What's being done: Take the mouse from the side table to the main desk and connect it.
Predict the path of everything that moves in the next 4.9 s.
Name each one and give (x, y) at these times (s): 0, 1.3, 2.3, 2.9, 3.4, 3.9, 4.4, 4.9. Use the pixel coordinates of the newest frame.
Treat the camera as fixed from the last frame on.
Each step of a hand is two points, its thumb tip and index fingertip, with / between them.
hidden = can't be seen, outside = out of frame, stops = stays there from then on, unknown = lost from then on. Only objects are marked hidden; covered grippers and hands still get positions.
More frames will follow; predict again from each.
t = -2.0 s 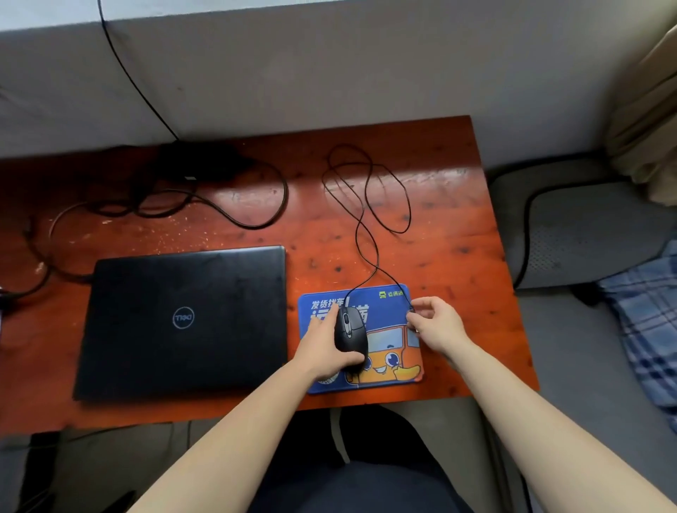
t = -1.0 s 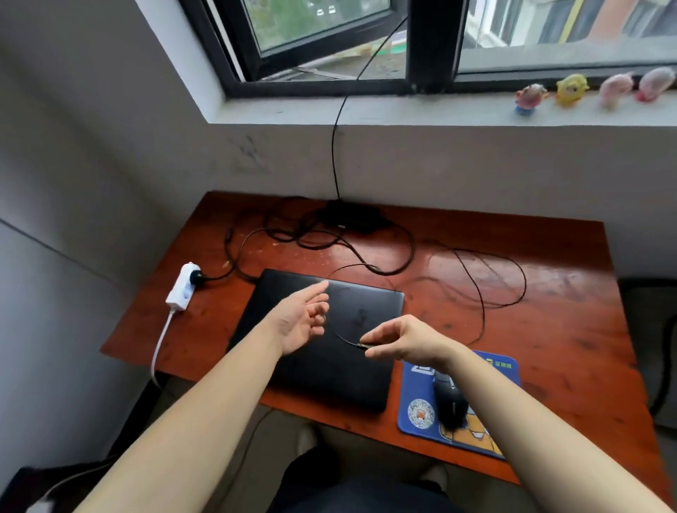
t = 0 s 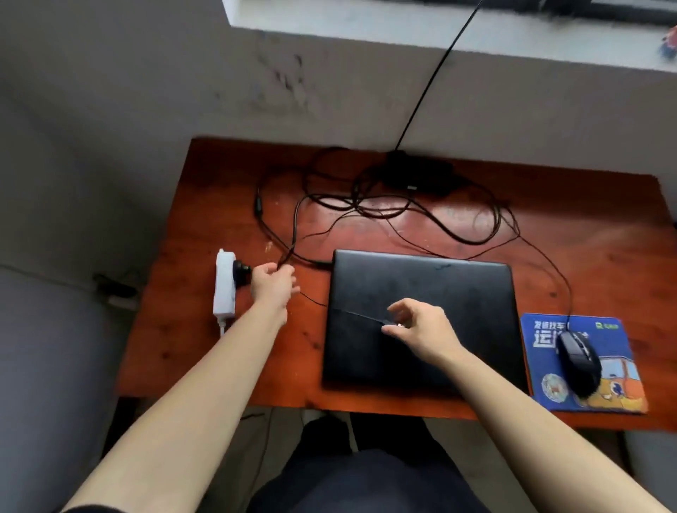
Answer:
mouse cable with USB plug: (389, 324) (306, 315) (303, 307) (299, 313) (302, 308) (311, 305) (316, 305) (321, 308)
left hand: (288, 270)/(278, 266) (299, 322)/(298, 311) (304, 306)/(303, 296) (304, 308)/(307, 304) (305, 305)/(310, 303) (316, 304)/(316, 302) (318, 306)/(319, 301) (314, 309)/(320, 298)
right hand: (383, 330)/(388, 315) (363, 336)/(391, 291) (359, 309)/(394, 290) (359, 309)/(393, 289) (359, 308)/(392, 290) (357, 309)/(393, 290) (356, 310)/(393, 293) (358, 311)/(385, 290)

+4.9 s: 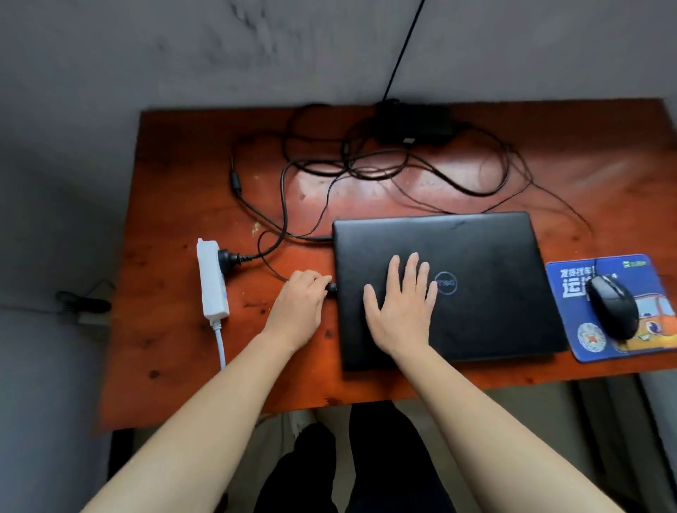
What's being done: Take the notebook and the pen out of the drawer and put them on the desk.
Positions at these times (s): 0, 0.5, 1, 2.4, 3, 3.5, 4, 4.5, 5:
mouse cable with USB plug: (331, 288) (338, 317) (338, 317) hidden hidden hidden hidden hidden hidden
left hand: (321, 291)/(326, 277) (313, 67)/outside unknown
right hand: (371, 286)/(398, 257) (484, 144)/(536, 74) outside unknown

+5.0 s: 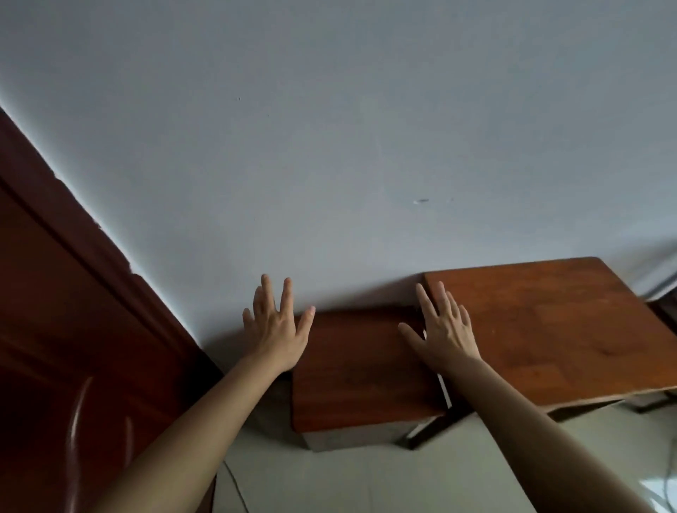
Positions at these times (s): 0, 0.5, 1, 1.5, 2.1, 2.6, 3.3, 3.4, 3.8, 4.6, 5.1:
wooden drawer: hidden hidden (371, 429) (375, 444) (372, 461) stops
black and clear pen: hidden hidden hidden hidden (404, 448) (399, 460) (393, 459) (393, 459) (396, 461) (393, 462) (413, 477)
left hand: (310, 306)/(286, 277) (335, 403)/(302, 387) (324, 424)/(310, 428) (328, 446)/(312, 460) (325, 478)/(307, 482) (328, 477)/(301, 472) (321, 484)/(312, 483) (322, 484)/(308, 482) (349, 468)/(336, 447) (352, 429)/(348, 434) (352, 426)/(342, 432)
right hand: (402, 323)/(422, 284) (412, 412)/(441, 388) (422, 439)/(435, 416) (436, 463)/(442, 439) (446, 495)/(445, 468) (401, 460)/(400, 454) (390, 472)/(390, 459) (388, 472)/(389, 458) (383, 468)/(391, 457) (381, 470)/(390, 457) (388, 465)/(394, 463)

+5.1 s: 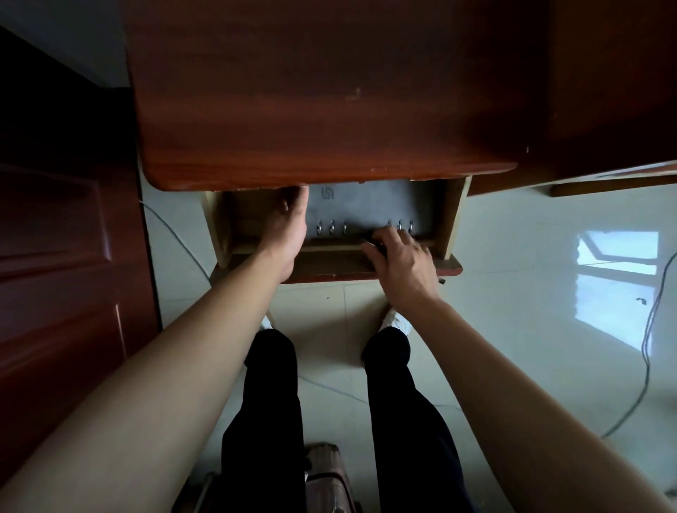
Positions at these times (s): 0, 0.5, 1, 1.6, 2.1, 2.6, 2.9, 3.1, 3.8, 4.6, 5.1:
wooden drawer: (335, 237) (335, 237) (335, 237) (335, 237) (335, 237) (335, 237) (338, 235) (340, 227) (340, 183) (340, 183) hidden
gray ring-bound notebook: (365, 206) (338, 251) (328, 126) (319, 56) (316, 61) (316, 61) (316, 61) (316, 61) (316, 61) (316, 61) (312, 93)
black and clear pen: (402, 259) hidden hidden (444, 83) (339, 72) (352, 76) (352, 76) (352, 76) (352, 76) (349, 71) outside
left hand: (302, 180)/(289, 188) (242, 245)/(271, 288) (219, 149)/(203, 148) (249, 114)/(198, 60) (249, 121)/(186, 66) (246, 262)/(193, 298) (259, 257)/(268, 263) (266, 259)/(273, 256) (281, 200)/(278, 184) (286, 94)/(280, 158) (277, 118)/(291, 156)
right hand: (365, 245)/(375, 240) (422, 252)/(416, 277) (440, 144)/(442, 168) (443, 107)/(452, 55) (371, 115)/(337, 44) (417, 276)/(487, 290) (410, 275)/(405, 267) (415, 276)/(408, 257) (403, 206)/(414, 169) (346, 71)/(360, 49) outside

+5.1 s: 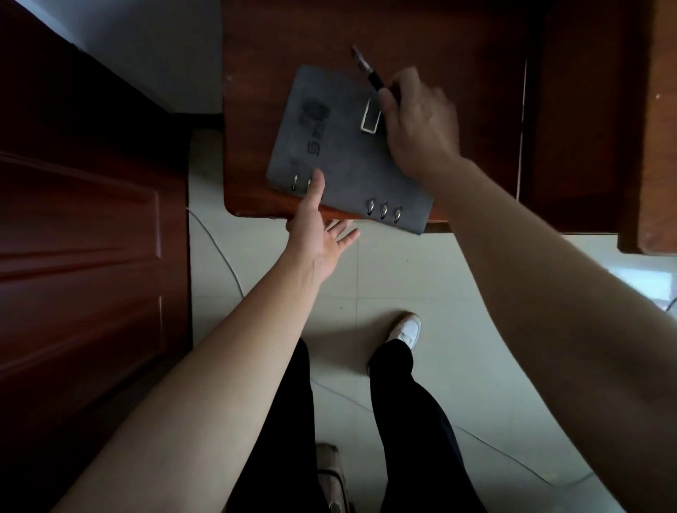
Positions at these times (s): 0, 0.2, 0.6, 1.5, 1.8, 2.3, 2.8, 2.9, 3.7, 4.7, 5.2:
gray ring-bound notebook: (351, 151) (345, 185) (344, 250) outside outside outside outside outside outside outside outside
black and clear pen: (383, 90) (383, 147) (438, 215) outside outside outside outside outside outside outside outside
left hand: (326, 174)/(330, 195) (308, 190)/(320, 202) (303, 236)/(307, 232) unknown
right hand: (384, 91)/(395, 89) (390, 154)/(398, 148) (442, 228)/(434, 219) outside outside outside outside outside outside outside outside

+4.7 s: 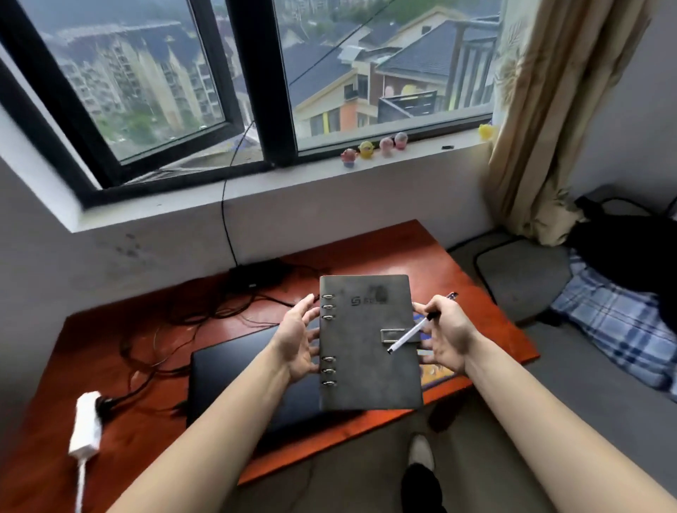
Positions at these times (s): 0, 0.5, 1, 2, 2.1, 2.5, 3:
gray ring-bound notebook: (368, 341) (402, 261) (409, 271) stops
black and clear pen: (421, 324) (434, 237) (431, 249) (380, 268) (378, 281) (375, 293) (371, 291)
left hand: (314, 297)/(331, 308) (370, 231)/(383, 245) (380, 245)/(393, 257) (350, 298)/(332, 299) (350, 313)/(331, 307) (346, 310)/(332, 308) (346, 326)/(330, 312)
right hand: (422, 313)/(397, 306) (433, 229)/(416, 233) (428, 244)/(421, 249) (384, 270)/(380, 269) (380, 281)/(376, 279) (379, 292)/(379, 291) (374, 281)/(379, 275)

